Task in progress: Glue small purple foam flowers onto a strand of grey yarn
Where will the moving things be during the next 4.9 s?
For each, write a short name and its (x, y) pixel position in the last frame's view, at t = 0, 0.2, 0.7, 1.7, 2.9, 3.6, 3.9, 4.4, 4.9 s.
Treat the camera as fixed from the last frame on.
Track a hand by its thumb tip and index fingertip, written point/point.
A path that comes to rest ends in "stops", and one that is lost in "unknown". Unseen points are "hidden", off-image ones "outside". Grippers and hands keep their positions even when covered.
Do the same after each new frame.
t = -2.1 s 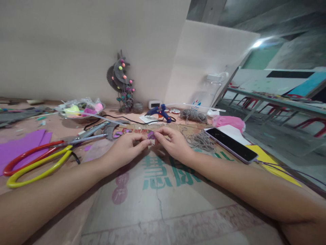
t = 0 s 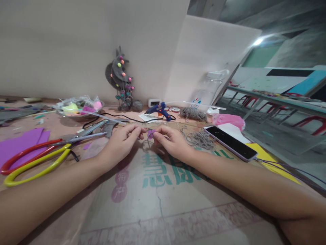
small purple foam flower: (151, 134) (151, 133) (151, 133) (151, 135) (149, 132) (143, 126) stops
left hand: (142, 128)/(147, 132) (146, 132)/(147, 137) (144, 131)/(145, 137) (149, 135)/(150, 140) (145, 133)/(144, 138) (139, 126)/(139, 133) (139, 127)/(139, 133) (141, 129)/(141, 135) (141, 129)/(140, 135)
right hand: (154, 133)/(155, 139) (154, 133)/(156, 139) (155, 133)/(156, 139) (154, 134)/(155, 139) (158, 140)/(156, 134) (163, 129)/(159, 132) (160, 132)/(157, 137) (158, 134)/(153, 139) (157, 135)/(154, 140)

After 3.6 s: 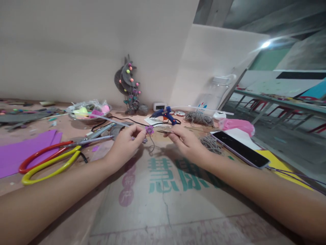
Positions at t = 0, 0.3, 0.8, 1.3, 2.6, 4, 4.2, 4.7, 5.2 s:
small purple foam flower: (149, 130) (150, 129) (152, 132) (151, 131) (155, 137) (155, 137) (156, 138) (151, 135) (157, 143)
strand of grey yarn: (151, 144) (152, 144) (154, 146) (153, 146) (154, 147) (154, 149) (154, 150) (153, 151) (156, 150)
pink thread snips: (166, 133) (162, 138) (160, 141) (160, 140) (161, 141) (161, 142) (161, 144) (165, 142) (165, 142)
left hand: (146, 130)/(145, 137) (146, 131)/(146, 137) (148, 134)/(147, 139) (147, 133)/(147, 139) (151, 139)/(149, 142) (151, 139)/(150, 142) (152, 139)/(151, 142) (148, 136)/(148, 141) (152, 145)/(153, 149)
right hand: (170, 134)/(165, 137) (166, 137)/(163, 141) (164, 139)/(158, 143) (164, 139)/(160, 144) (161, 141)/(156, 145) (162, 141)/(157, 145) (162, 143)/(158, 146) (168, 134)/(164, 124) (160, 142)/(159, 145)

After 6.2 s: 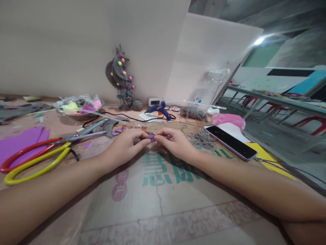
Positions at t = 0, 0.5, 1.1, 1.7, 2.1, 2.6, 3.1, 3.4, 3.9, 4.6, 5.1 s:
small purple foam flower: (151, 137) (150, 134) (145, 128) (146, 130) (145, 129) (144, 139) stops
strand of grey yarn: (154, 144) (157, 139) (155, 140) (172, 140) (167, 138) (153, 144) (163, 135) (193, 122) (209, 109) (199, 120) (171, 142)
left hand: (150, 140)/(150, 142) (147, 136)/(146, 142) (143, 130)/(143, 136) (143, 131)/(144, 137) (143, 131)/(143, 136) (142, 136)/(137, 141) (155, 137)/(157, 143) (150, 129)/(147, 139) (142, 135)/(138, 139) (152, 150)/(158, 150) (163, 143)/(168, 137)
right hand: (154, 137)/(154, 140) (160, 129)/(162, 140) (160, 130)/(163, 133) (176, 115)/(176, 119) (167, 122)/(165, 126) (159, 142)/(159, 143) (164, 129)/(157, 130) (188, 105)/(179, 104) (210, 86)/(203, 82) (197, 97)/(189, 96) (166, 131)/(159, 132)

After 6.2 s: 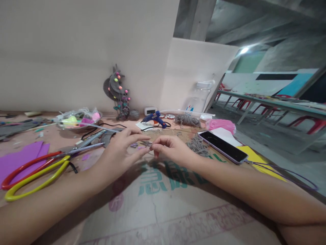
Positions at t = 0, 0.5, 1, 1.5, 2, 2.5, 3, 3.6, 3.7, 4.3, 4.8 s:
strand of grey yarn: (151, 151) (150, 150) (173, 137) (164, 135) (156, 143) (153, 147) (186, 127) (186, 128) (182, 128) (164, 138) (160, 140)
left hand: (146, 147)/(151, 140) (147, 148)/(149, 150) (105, 109)/(102, 113) (133, 125)/(130, 128) (142, 135)/(140, 139) (149, 148)/(148, 155) (143, 141)/(135, 150) (124, 126)/(120, 133) unknown
right hand: (151, 146)/(153, 152) (149, 150)/(151, 155) (166, 121)/(165, 128) (163, 125)/(161, 133) (156, 137)/(158, 146) (155, 140)/(157, 149) (183, 103)/(181, 109) (180, 104)/(179, 111) (178, 106)/(177, 114) (167, 122)/(167, 131) (164, 128)/(163, 133)

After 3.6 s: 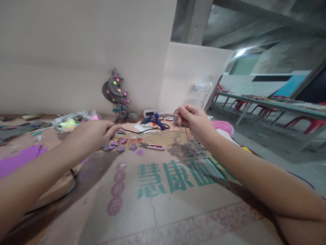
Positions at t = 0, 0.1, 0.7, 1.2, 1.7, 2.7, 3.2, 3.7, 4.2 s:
strand of grey yarn: (184, 131) (180, 131) (162, 141) (159, 143) (152, 143) (146, 154) (147, 157) stops
right hand: (178, 107)/(177, 114) (176, 109)/(175, 117) (165, 125)/(166, 134) (162, 130)/(161, 136) (157, 136)/(157, 141) (146, 159)/(141, 135) (151, 152)/(146, 151) (150, 155)/(147, 157) (153, 152)/(148, 154)

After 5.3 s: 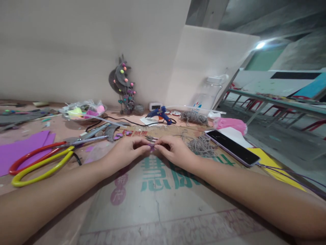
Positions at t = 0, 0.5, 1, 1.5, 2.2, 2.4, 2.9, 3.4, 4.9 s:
small purple foam flower: (152, 146) (152, 146) (152, 146) (153, 146) (152, 146) (151, 144) (147, 139) stops
strand of grey yarn: (153, 149) (153, 150) (153, 150) (153, 150) (154, 149) (155, 145) (175, 132) (177, 141) (156, 143)
blue hot glue gun: (159, 113) (159, 113) (159, 113) (159, 113) (159, 113) (159, 113) (159, 113) (159, 113) (174, 142)
left hand: (150, 147)/(153, 147) (151, 144)/(151, 152) (150, 147)/(154, 148) (150, 147)/(153, 150) (150, 147)/(154, 149) (148, 143)/(150, 147) (146, 138)/(145, 143) (146, 138)/(145, 143) (144, 140)/(142, 144)
right hand: (156, 146)/(153, 148) (156, 148)/(153, 149) (155, 149)/(153, 149) (155, 149)/(153, 149) (156, 145)/(153, 146) (158, 145)/(155, 146) (174, 118)/(172, 120) (171, 115)/(170, 116) (166, 147)/(170, 147)

